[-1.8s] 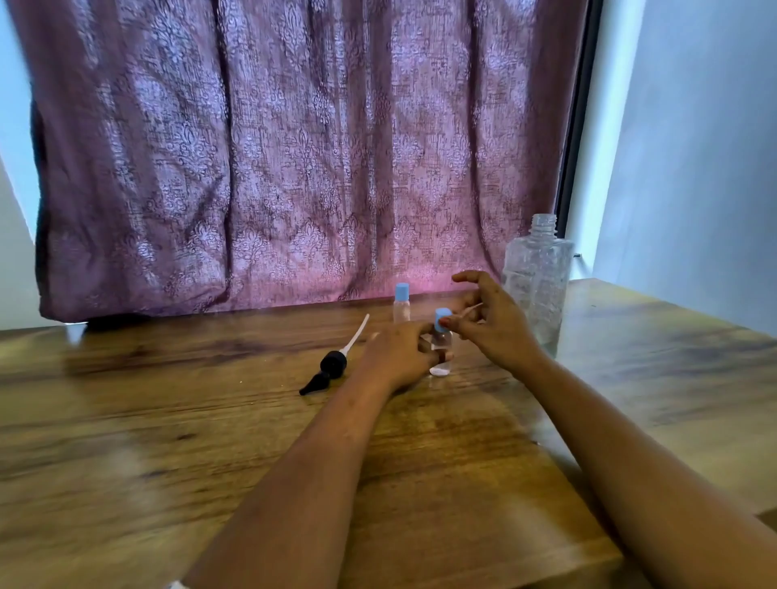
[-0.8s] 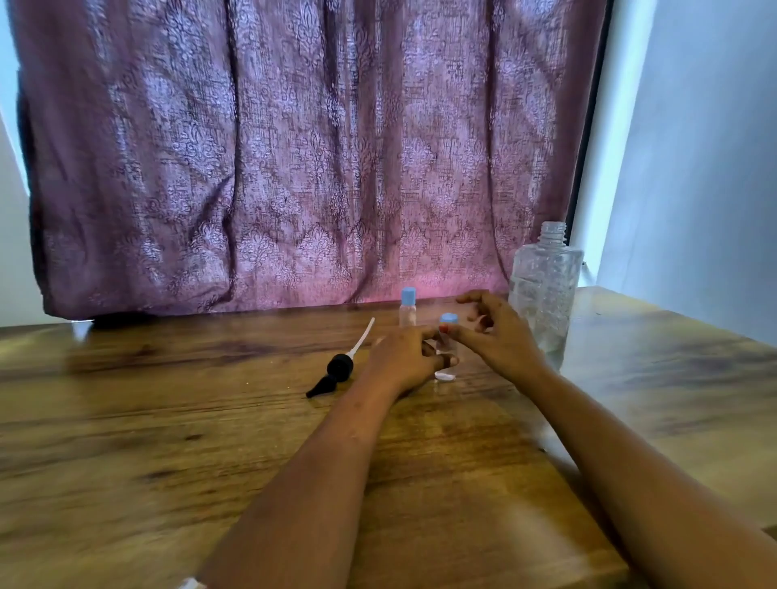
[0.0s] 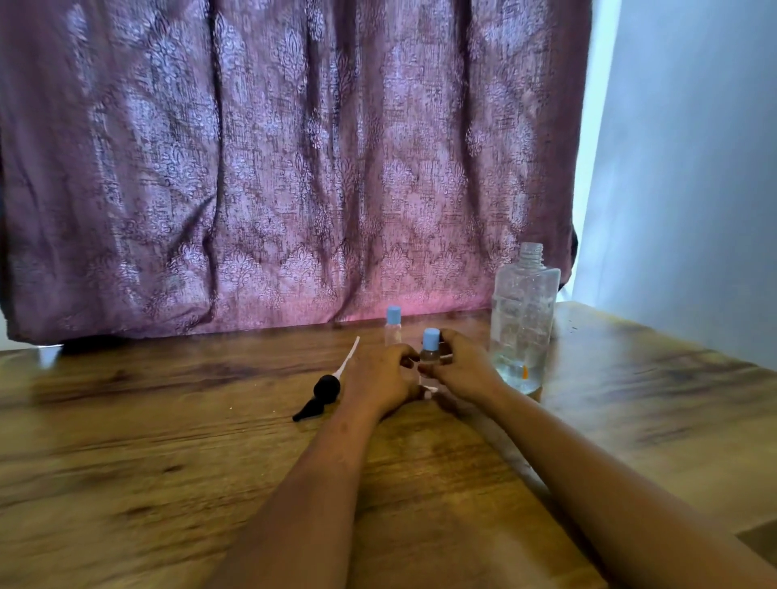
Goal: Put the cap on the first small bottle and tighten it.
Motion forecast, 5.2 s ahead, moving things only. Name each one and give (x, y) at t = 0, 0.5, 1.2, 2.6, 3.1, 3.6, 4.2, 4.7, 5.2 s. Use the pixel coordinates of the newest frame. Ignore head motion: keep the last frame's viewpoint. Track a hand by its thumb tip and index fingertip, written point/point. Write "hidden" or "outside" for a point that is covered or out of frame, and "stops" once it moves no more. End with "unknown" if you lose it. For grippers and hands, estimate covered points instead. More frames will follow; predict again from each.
small clear bottle: (430, 366) (433, 342) hidden (434, 341) stops
light blue cap: (431, 339) (435, 316) stops
small clear bottle: (393, 336) (391, 342) (382, 346) (415, 369) (415, 370) (416, 369) (416, 368) (417, 367) (403, 356)
light blue cap: (393, 315) (392, 316) (399, 332) (415, 339) (416, 336) (415, 336) (417, 333) (417, 333) (434, 333)
left hand: (433, 387)/(422, 357) (390, 362)/(388, 341) (396, 354)/(383, 336) (418, 364)/(420, 350) (416, 368)/(416, 356) (423, 367)/(424, 351) (422, 366)/(419, 354) (429, 367)/(427, 352) (405, 357)/(403, 349)
right hand: (417, 363)/(422, 339) (420, 337)/(446, 312) (390, 341)/(391, 328) (417, 340)/(401, 330) (412, 346)/(398, 338) (406, 350)/(395, 335) (398, 334)/(404, 327) (402, 345)/(414, 336) (417, 338)/(432, 329)

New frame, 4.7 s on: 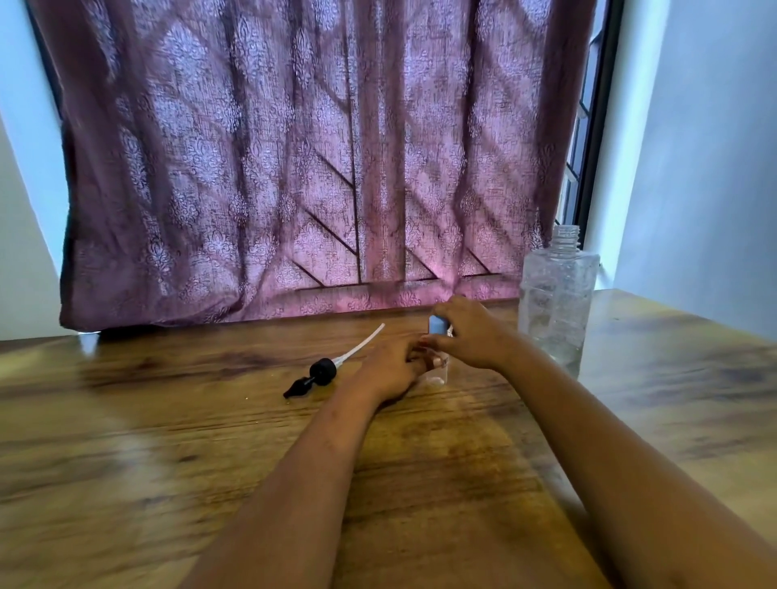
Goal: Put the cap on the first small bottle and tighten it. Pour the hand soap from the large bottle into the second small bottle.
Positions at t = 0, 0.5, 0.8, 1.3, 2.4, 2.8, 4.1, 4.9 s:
small clear bottle: (437, 362) (423, 349) (420, 348) (427, 348) stops
light blue cap: (438, 325) (457, 325) (459, 355) stops
large clear soap bottle: (556, 306) (556, 306) (556, 306) (556, 306) (535, 311) (518, 317) (510, 302) (512, 299)
left hand: (451, 362)/(449, 344) (426, 350)/(424, 341) (428, 351)/(420, 344) (439, 351)/(430, 338) (438, 345)/(432, 338) (441, 342)/(433, 332) (433, 342)/(429, 331) (434, 340)/(429, 327)
right hand: (422, 337)/(435, 327) (439, 330)/(455, 321) (445, 361)/(453, 350) (468, 304)/(470, 304) (469, 316)/(485, 260) (466, 343)/(453, 286) (483, 343)/(440, 300) (484, 342)/(442, 302)

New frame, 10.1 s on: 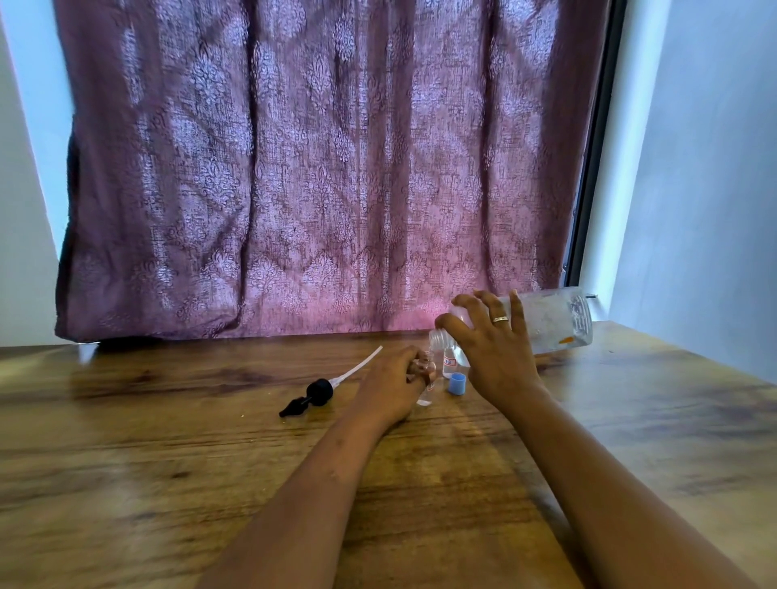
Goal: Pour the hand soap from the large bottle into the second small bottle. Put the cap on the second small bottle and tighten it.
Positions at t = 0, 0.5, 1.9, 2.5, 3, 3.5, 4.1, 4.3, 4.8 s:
light blue cap: (456, 384) (456, 384) (456, 384) (456, 384) (456, 384) (456, 384) (456, 384) (456, 384) (455, 340)
large clear soap bottle: (516, 325) (516, 325) (517, 333) (520, 336) (519, 336) (532, 327) (529, 338) (535, 332) (535, 332)
left hand: (436, 368)/(429, 353) (436, 369)/(430, 354) (436, 370)/(430, 347) (438, 396)/(421, 359) (433, 396)/(418, 370) (435, 391)/(423, 366) (432, 385)/(427, 360) (432, 383)/(425, 367) (434, 381)/(425, 367)
right hand: (490, 365)/(448, 325) (491, 363)/(448, 325) (487, 368)/(450, 320) (486, 368)/(451, 320) (472, 357)/(460, 302) (495, 290)/(557, 252) (504, 284)/(530, 248) (450, 342)/(438, 332) (442, 341)/(438, 332)

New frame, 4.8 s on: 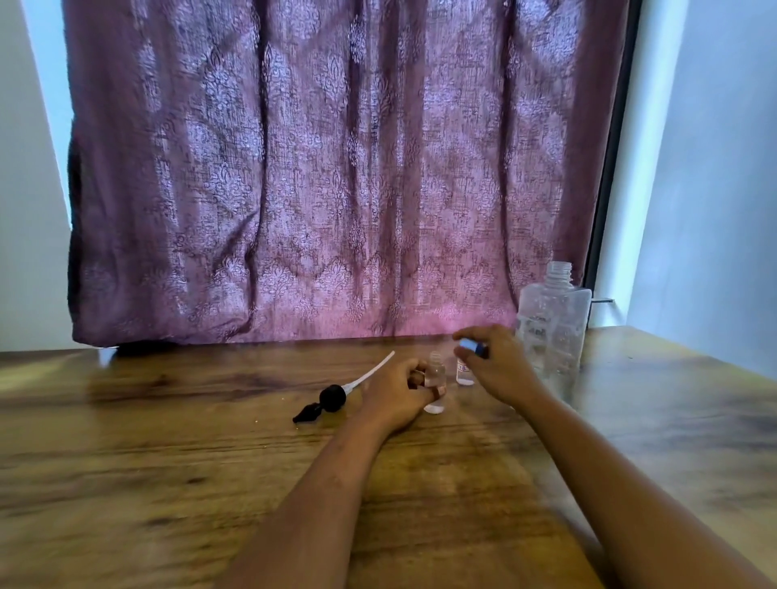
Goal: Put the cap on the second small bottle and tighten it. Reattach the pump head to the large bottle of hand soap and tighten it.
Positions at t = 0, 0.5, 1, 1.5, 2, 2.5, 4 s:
small clear bottle: (435, 384) (440, 389) (441, 393) (444, 393) (442, 394) (442, 393) (450, 389)
light blue cap: (469, 347) (443, 357) (446, 361) (447, 361) (443, 365) (444, 361) (451, 356)
black pump head with tube: (333, 397) (333, 397) (333, 397) (333, 397) (333, 397) (333, 397) (505, 307)
left hand: (448, 389)/(438, 375) (451, 393)/(445, 377) (453, 393)/(449, 375) (456, 394)/(453, 376) (458, 394)/(452, 376) (451, 389)/(445, 370) (453, 393)/(426, 356)
right hand: (455, 348)/(451, 338) (443, 357)/(442, 346) (431, 379)/(441, 329) (433, 376)/(429, 328) (436, 355)/(431, 325) (435, 363)/(427, 342) (480, 306)/(470, 285)

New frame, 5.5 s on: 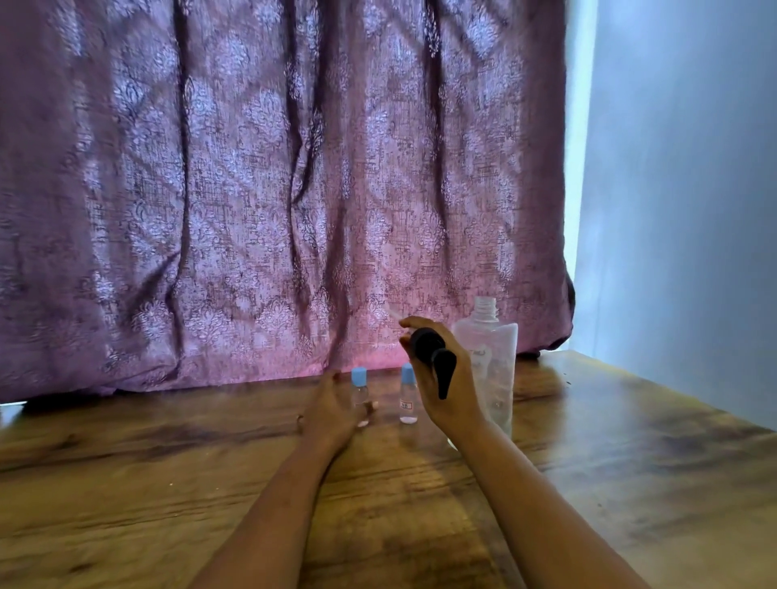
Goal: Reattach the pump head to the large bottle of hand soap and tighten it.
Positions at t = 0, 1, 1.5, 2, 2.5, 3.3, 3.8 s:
large clear soap bottle: (484, 370) (485, 383) (483, 396) stops
black pump head with tube: (426, 346) (600, 126) (493, 284) (488, 289) (483, 299) (490, 305) (490, 307)
left hand: (380, 403)/(344, 374) (513, 352)/(467, 319) (514, 356)/(465, 315) (511, 355)/(466, 316) (507, 355)/(462, 322) (518, 361)/(466, 319) (514, 364)/(466, 320)
right hand: (405, 347)/(399, 322) (564, 166)/(551, 196) (475, 293)/(477, 290) (461, 280)/(476, 255) (475, 303)/(464, 285) (461, 308)/(497, 287) (458, 306)/(496, 287)

